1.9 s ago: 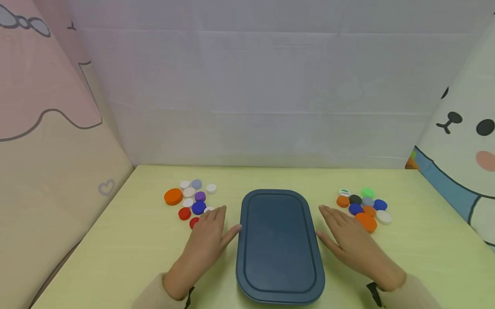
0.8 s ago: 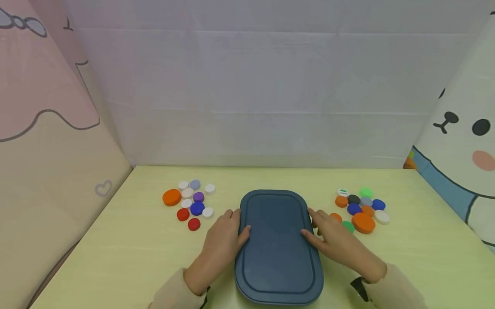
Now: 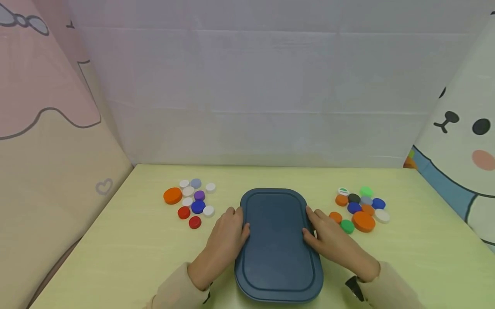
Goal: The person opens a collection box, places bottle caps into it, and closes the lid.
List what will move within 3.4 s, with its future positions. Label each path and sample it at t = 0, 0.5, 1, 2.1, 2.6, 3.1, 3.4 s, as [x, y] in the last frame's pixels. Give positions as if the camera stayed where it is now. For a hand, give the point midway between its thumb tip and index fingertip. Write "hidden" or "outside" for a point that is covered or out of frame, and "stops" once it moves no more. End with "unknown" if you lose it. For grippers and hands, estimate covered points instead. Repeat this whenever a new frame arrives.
dark blue box lid: [278, 244] [278, 241] [279, 232] [273, 210] [275, 187] [281, 165] [285, 156]
left hand: [244, 222] [244, 220] [244, 208] [239, 187] [240, 168] [244, 153] [246, 146]
right hand: [304, 219] [305, 215] [307, 208] [305, 198] [304, 183] [307, 162] [309, 152]

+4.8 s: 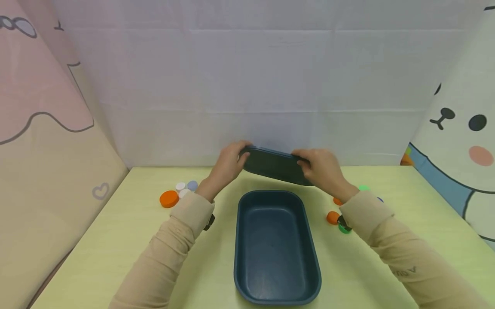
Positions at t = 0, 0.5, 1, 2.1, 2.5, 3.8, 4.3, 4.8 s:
dark blue box lid: [278, 166] [270, 168] [269, 172] [274, 180] [275, 182] stops
left hand: [251, 149] [247, 163] [239, 173] [240, 189] [240, 194] [239, 196] [237, 188] [239, 204]
right hand: [294, 158] [289, 165] [293, 177] [294, 192] [298, 196] [300, 202] [314, 199] [329, 207]

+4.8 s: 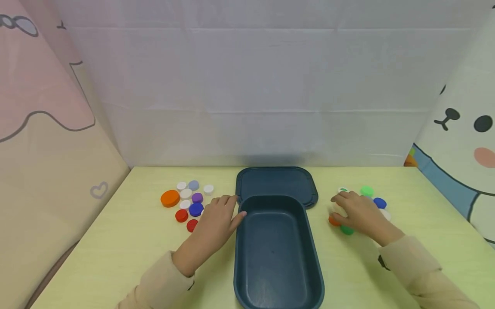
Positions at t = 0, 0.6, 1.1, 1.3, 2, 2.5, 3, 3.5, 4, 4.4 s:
small orange bottle cap: [334, 220] [334, 220] [334, 218] [334, 218] [330, 210] [318, 204] [296, 213] [280, 222] [278, 226] [278, 227]
left hand: [240, 207] [242, 230] stops
right hand: [331, 209] [335, 220] [338, 224] [337, 223] [333, 214] [320, 209] [297, 216] [281, 224] [279, 229] [280, 229]

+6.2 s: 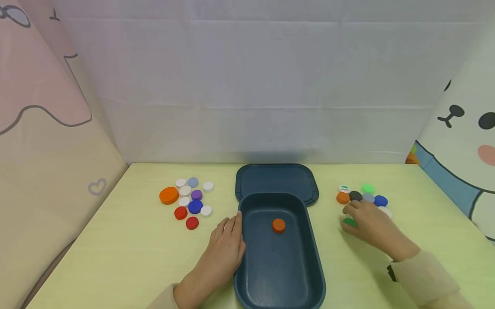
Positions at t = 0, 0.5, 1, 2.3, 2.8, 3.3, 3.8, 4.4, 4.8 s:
green bottle cap: [350, 223] [349, 224] [346, 222] [297, 228] [286, 243] stops
right hand: [342, 220] [347, 227] [345, 224] [295, 231] [285, 243] [284, 246] [291, 234] [321, 215] [344, 213]

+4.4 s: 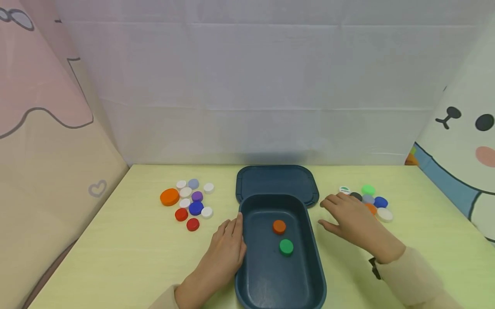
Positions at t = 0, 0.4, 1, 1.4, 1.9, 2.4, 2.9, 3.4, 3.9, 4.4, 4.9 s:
large orange bottle cap: hidden hidden [365, 220] [365, 220] [365, 220] [361, 215] [342, 208] [314, 209] [285, 227] [268, 239] [268, 244]
right hand: [321, 216] [343, 214] [361, 220] [364, 222] [362, 222] [358, 219] [339, 212] [312, 211] [281, 229] [265, 241] [265, 246]

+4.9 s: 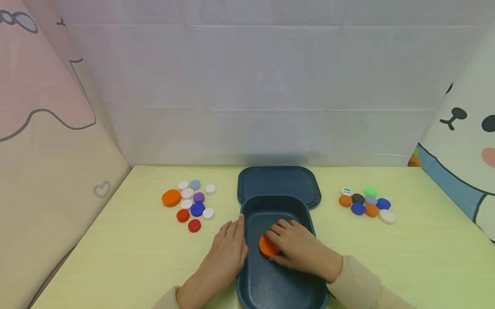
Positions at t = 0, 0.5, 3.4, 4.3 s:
right hand: [266, 248] [268, 244] [347, 204] [342, 201]

